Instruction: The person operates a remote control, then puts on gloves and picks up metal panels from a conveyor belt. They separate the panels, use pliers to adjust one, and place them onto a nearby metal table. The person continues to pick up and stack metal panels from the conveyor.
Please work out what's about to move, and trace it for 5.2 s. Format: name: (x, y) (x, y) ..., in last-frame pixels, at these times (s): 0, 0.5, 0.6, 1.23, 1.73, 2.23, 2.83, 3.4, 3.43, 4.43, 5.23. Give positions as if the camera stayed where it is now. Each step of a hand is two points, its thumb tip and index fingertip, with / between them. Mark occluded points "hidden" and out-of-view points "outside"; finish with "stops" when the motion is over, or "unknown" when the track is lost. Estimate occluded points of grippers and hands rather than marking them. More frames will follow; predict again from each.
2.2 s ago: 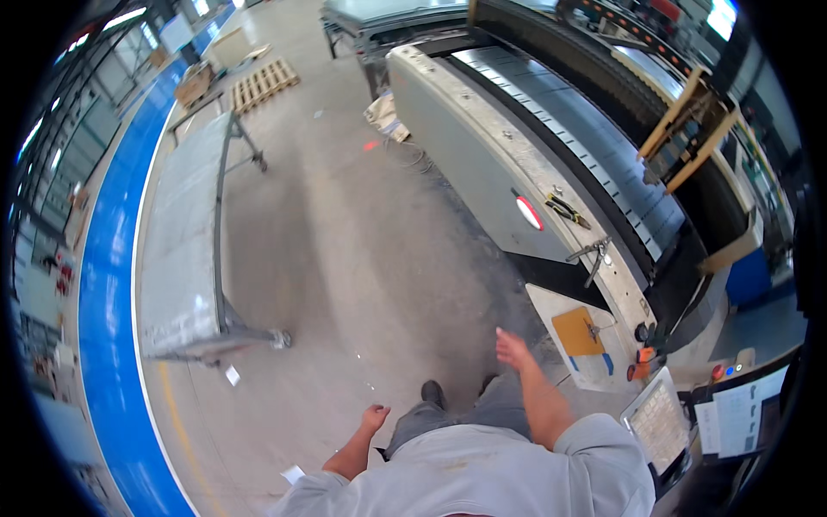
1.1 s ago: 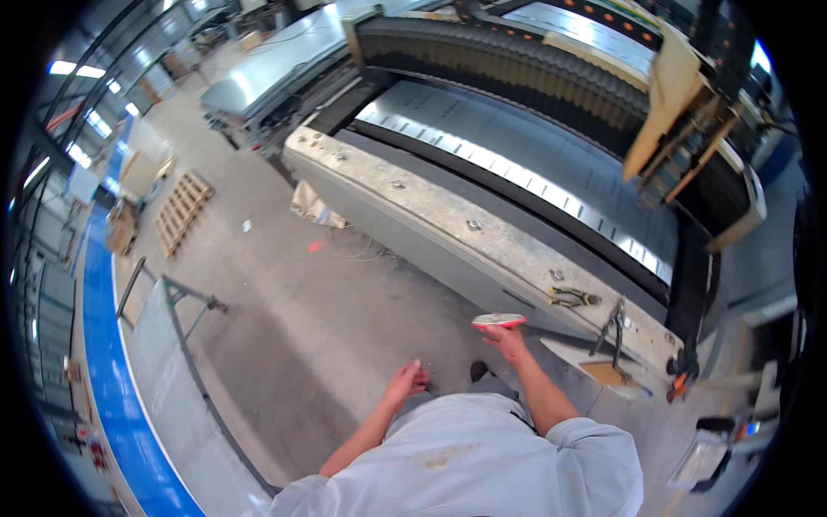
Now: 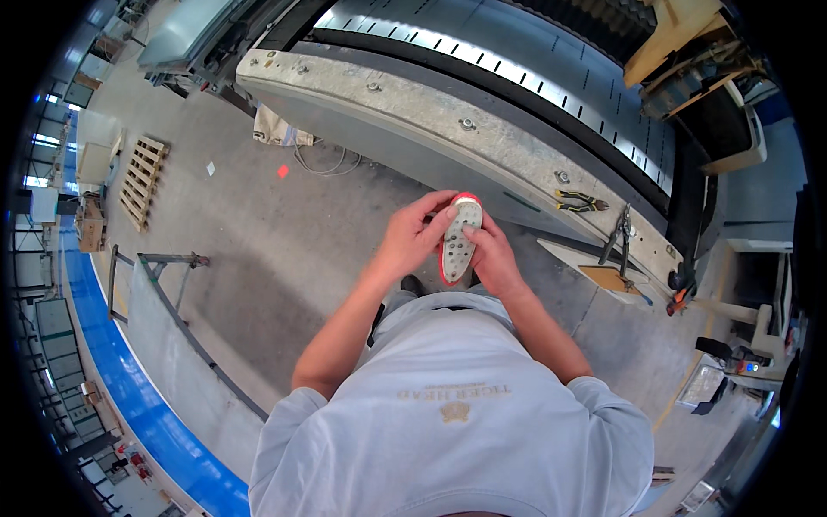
red and white remote control: (460, 238) (491, 225) (494, 223) (491, 223) (490, 228) (487, 230) (482, 227) (485, 234) stops
left hand: (454, 214)/(456, 199) (471, 236)/(475, 202) (471, 236)/(475, 202) (468, 237)/(472, 203) (465, 239)/(469, 205) (465, 238)/(468, 207) (462, 236)/(465, 207) (464, 241)/(467, 212) stops
right hand: (468, 229)/(457, 204) (492, 217)/(479, 196) (493, 216)/(482, 194) (491, 218)/(481, 194) (487, 220)/(478, 198) (486, 220)/(476, 198) (484, 224)/(473, 196) (489, 221)/(475, 201) (488, 222)/(475, 201) (481, 228)/(470, 203) (480, 229)/(470, 204)

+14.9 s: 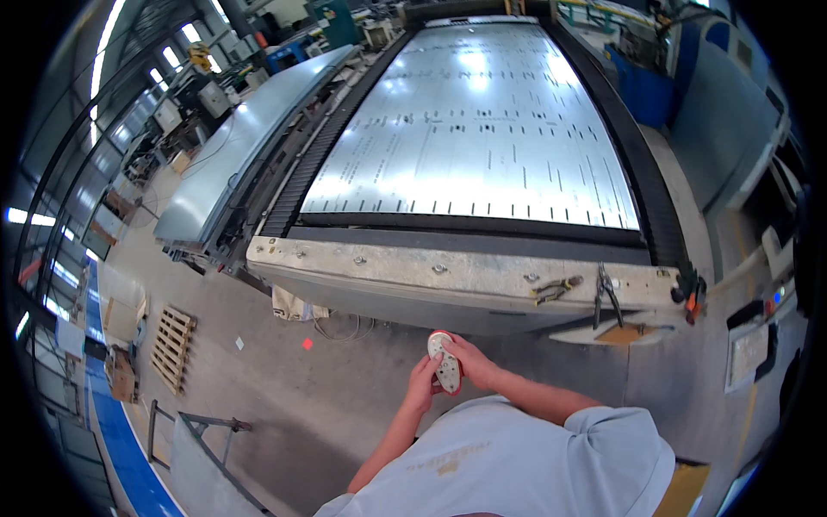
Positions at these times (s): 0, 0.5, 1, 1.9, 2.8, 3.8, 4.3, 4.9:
red and white remote control: (445, 362) (455, 358) (457, 331) (471, 310) stops
yellow and black pliers: (558, 288) (558, 288) (558, 288) (564, 282) (628, 279) stops
dark long-handled metal snips: (605, 293) (605, 293) (605, 293) (601, 280) (646, 291) stops
gray work glove with orange cuff: (695, 296) (695, 296) (695, 296) (695, 296) (697, 287) (568, 281) (570, 248) (588, 270)
gray work glove with orange cuff: hidden (689, 282) (689, 282) (689, 282) (682, 279) (552, 276) (549, 266) hidden
left hand: (438, 357)/(443, 353) (449, 351)/(455, 351) (455, 322)/(458, 325) (553, 298)/(549, 279) (615, 297)/(612, 279) (555, 273)/(561, 284) (562, 275)/(542, 276) (580, 268)/(583, 281)
right hand: (445, 342)/(437, 338) (490, 358)/(492, 344) (545, 345)/(549, 340) (593, 295)/(609, 278) (686, 295)/(700, 300) (573, 290)/(569, 281) (577, 248)/(570, 249) (594, 267)/(588, 258)

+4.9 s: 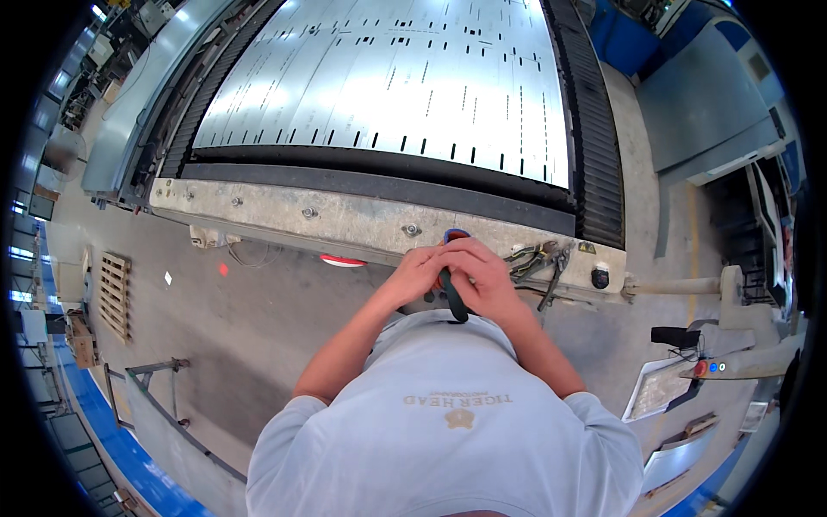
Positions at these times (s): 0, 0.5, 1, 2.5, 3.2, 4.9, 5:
gray work glove with orange cuff: (452, 265) (462, 243) (449, 228) (452, 213) (448, 222) (416, 264) (429, 259)
left hand: (448, 252)/(454, 266) (456, 260)/(450, 264) (452, 258)/(445, 263) (463, 283)/(452, 285) (469, 293)/(458, 294) (432, 273)/(425, 241) (431, 270)/(425, 238)
right hand: (458, 264)/(448, 253) (457, 268)/(455, 261) (469, 225)/(455, 219) (438, 206)/(435, 197) (434, 192)/(429, 194) (376, 272)/(358, 214) (379, 266)/(367, 202)

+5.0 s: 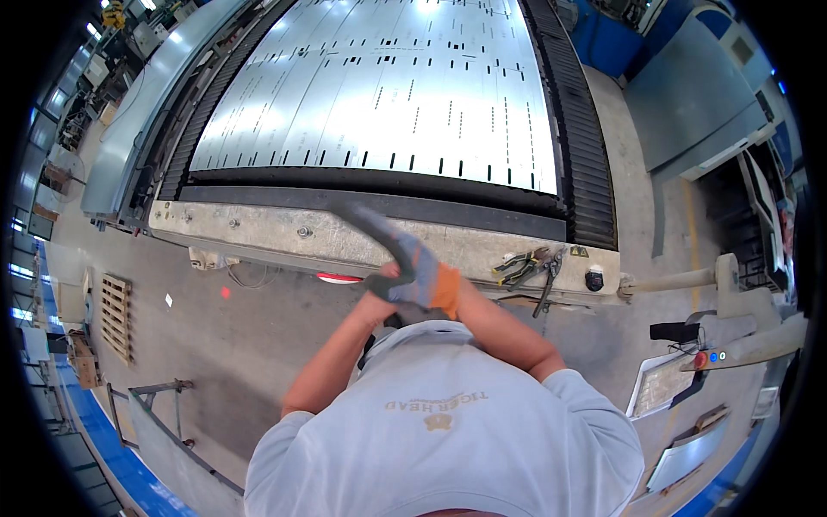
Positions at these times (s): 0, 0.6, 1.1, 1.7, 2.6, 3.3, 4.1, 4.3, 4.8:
gray work glove with orange cuff: (411, 269) (443, 255) (475, 242) (449, 272) (427, 279) (411, 277) (393, 279) (394, 257) (405, 253)
gray work glove with orange cuff: hidden (377, 260) (392, 240) (400, 281) (392, 239) (369, 212) (357, 188) (366, 182) (387, 205)
left hand: (420, 281)/(413, 251) (345, 242)/(364, 223) (353, 259)/(361, 252) (388, 274)/(395, 269) (379, 247)/(390, 238) (362, 227)/(368, 207) (352, 195)/(364, 168) (358, 201)/(367, 166) (395, 192)/(408, 188)
right hand: (365, 278)/(350, 218) (406, 247)/(404, 226) (443, 226)/(440, 221) (408, 282)/(414, 273) (392, 277)/(401, 273) (380, 272)/(389, 267) (363, 280)/(363, 259) (363, 266)/(363, 243) (381, 263)/(377, 251)

